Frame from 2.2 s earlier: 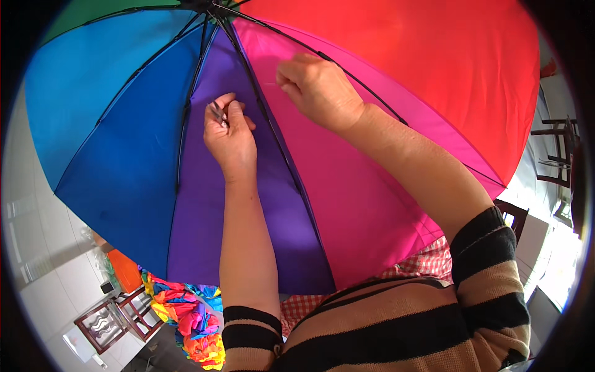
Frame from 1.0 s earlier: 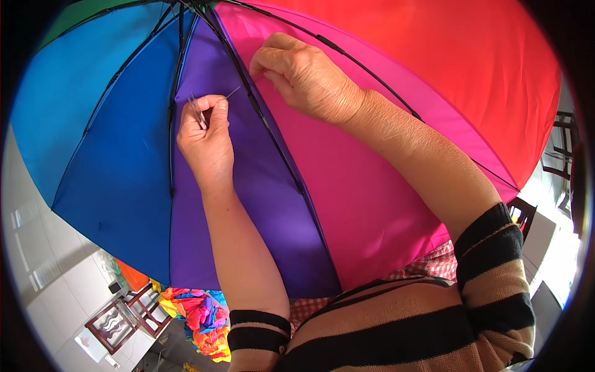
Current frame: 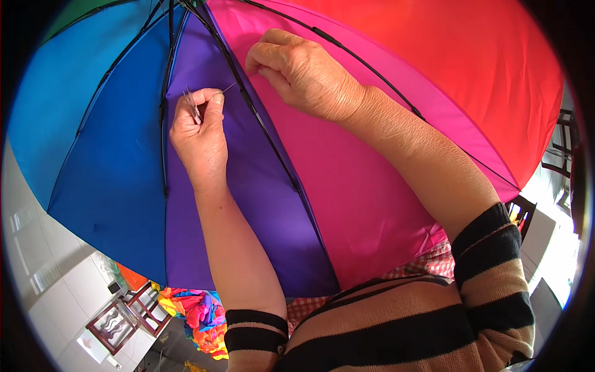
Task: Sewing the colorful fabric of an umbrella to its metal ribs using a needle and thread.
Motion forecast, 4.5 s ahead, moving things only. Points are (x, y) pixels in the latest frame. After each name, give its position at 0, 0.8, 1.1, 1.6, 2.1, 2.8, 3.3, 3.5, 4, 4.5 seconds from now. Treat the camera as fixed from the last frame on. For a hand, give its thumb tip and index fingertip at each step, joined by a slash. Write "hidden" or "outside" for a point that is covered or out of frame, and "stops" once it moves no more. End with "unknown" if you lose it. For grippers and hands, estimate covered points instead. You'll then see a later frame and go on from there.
rainbow umbrella: (265, 126) (268, 114) (264, 119) (268, 118) (269, 119) (268, 122) (265, 118) (261, 117) (260, 120) (275, 101)
small metal thread snips: (193, 107) (231, 91) (216, 104) (210, 99) (226, 91) (203, 102) (217, 92) (217, 90) (222, 106) (250, 64)
sewing needle with thread: (229, 87) hidden (423, 29) (254, 71) (243, 77) (234, 86) (245, 73) (246, 72) outside hidden
left hand: (217, 95)/(216, 98) (260, 80)/(226, 71) (236, 86)/(219, 82) (221, 85)/(220, 81) (233, 84)/(232, 81) (222, 95)/(220, 100) (233, 82)/(231, 83) (229, 84)/(227, 83) (237, 93)/(229, 75) (255, 71)/(242, 58)

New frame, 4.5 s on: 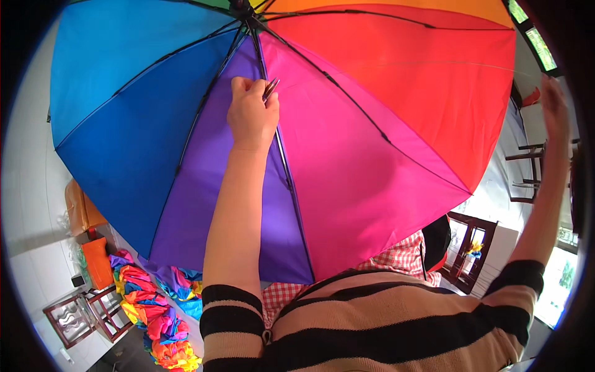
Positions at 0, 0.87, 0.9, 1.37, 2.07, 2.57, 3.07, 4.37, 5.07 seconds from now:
rainbow umbrella: (281, 121) (272, 129) (273, 129) (274, 127) (271, 126) (272, 141) (280, 162) (286, 177) (294, 169)
small metal thread snips: (270, 90) (242, 95) (246, 95) (261, 87) (256, 154) (262, 175) (253, 190) (259, 189) (273, 184)
sewing needle with thread: (543, 76) (418, 29) (442, 31) (526, 63) (436, 118) (316, 199) (292, 171) (286, 185) (542, 111)
left hand: (272, 96)/(265, 84) (258, 90)/(255, 89) (262, 91)/(258, 89) (263, 94)/(258, 92) (270, 152)/(251, 148) (284, 178)/(277, 179) (277, 190)/(280, 187) (274, 184)/(279, 187) (289, 190)/(275, 182)

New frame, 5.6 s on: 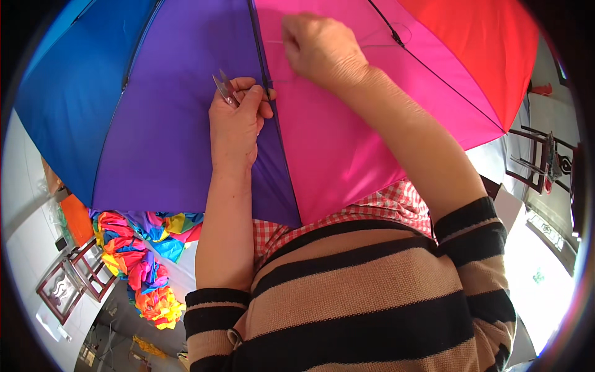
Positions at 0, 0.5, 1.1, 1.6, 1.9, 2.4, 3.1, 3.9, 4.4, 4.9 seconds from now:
rainbow umbrella: (266, 70) (262, 75) (263, 76) (264, 78) (264, 80) (265, 78) (269, 78) (267, 72) (260, 67) (264, 50)
small metal thread snips: (226, 90) (223, 93) (222, 90) (222, 91) (223, 91) (226, 88) (232, 88) (233, 87) (241, 86) (256, 81)
sewing needle with thread: (275, 42) (279, 88) (277, 80) (273, 85) (272, 85) (256, 86) (266, 84) (270, 76) (387, 27) hidden
left hand: (259, 88)/(255, 82) (253, 90)/(250, 84) (251, 86)/(246, 81) (250, 86)/(247, 81) (251, 86)/(247, 81) (246, 85)/(251, 88) (252, 82)/(259, 86) (262, 82)/(265, 86) (262, 89)/(245, 73) (262, 71)/(261, 73)
right hand: (292, 43)/(297, 40) (290, 88)/(295, 83) (292, 81)/(298, 75) (289, 85)/(292, 82) (285, 83)/(287, 80) (288, 95)/(290, 76) (293, 103)/(295, 82) (295, 71)/(288, 69) unknown

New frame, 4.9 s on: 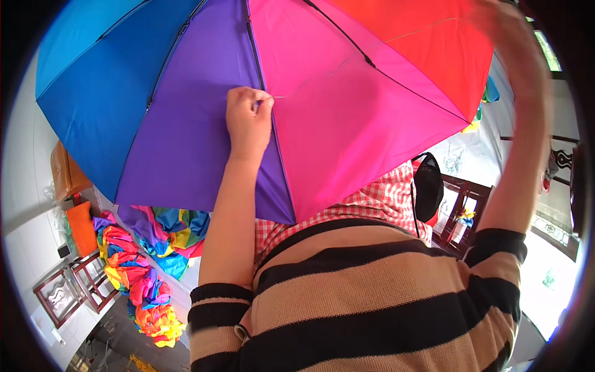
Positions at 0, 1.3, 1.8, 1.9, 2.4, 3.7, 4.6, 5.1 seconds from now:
rainbow umbrella: (262, 79) (266, 81) (263, 71) (266, 68) (255, 63) stops
small metal thread snips: (256, 105) (264, 98) (267, 94) (268, 93) (179, 96) (232, 47) (235, 45) (226, 38)
sewing needle with thread: (468, 19) hidden hidden (514, 42) (348, 137) (281, 51) (255, 33) (246, 33)
left hand: (261, 97)/(260, 99) (264, 107)/(261, 103) (265, 106)/(260, 101) (263, 101)/(256, 97) (183, 90)/(170, 89) (251, 38)/(243, 41) (254, 49)/(246, 50) (236, 35)/(236, 36)

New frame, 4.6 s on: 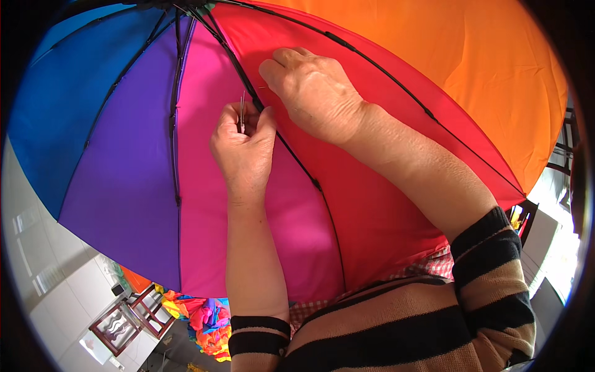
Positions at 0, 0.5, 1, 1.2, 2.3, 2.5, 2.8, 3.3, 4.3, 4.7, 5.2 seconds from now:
rainbow umbrella: (274, 130) (280, 131) (281, 131) (283, 132) (283, 131) (284, 120) (282, 122) (285, 127) (291, 128) (293, 129) (290, 125)
small metal thread snips: (242, 113) (227, 106) (214, 110) (214, 110) (239, 103) (254, 96) (247, 96) (240, 93) (224, 100) (235, 94) (248, 89)
sewing needle with thread: (262, 88) (250, 92) (246, 92) (247, 92) (274, 55) hidden (450, 48) (273, 75) (250, 87) (262, 80) (270, 75)
left hand: (269, 111)/(258, 117) (239, 97)/(238, 102) (235, 100)/(234, 107) (236, 100)/(235, 107) (264, 90)/(241, 82) (276, 90)/(237, 75) (256, 89)/(234, 81) (240, 86)/(235, 80) (235, 98)/(234, 99) (246, 91)/(246, 93) (255, 86)/(253, 83)
right hand: (289, 92)/(282, 79) (279, 76)/(267, 70) (287, 71)/(276, 67) (288, 71)/(278, 66) (299, 34)/(299, 33) unknown

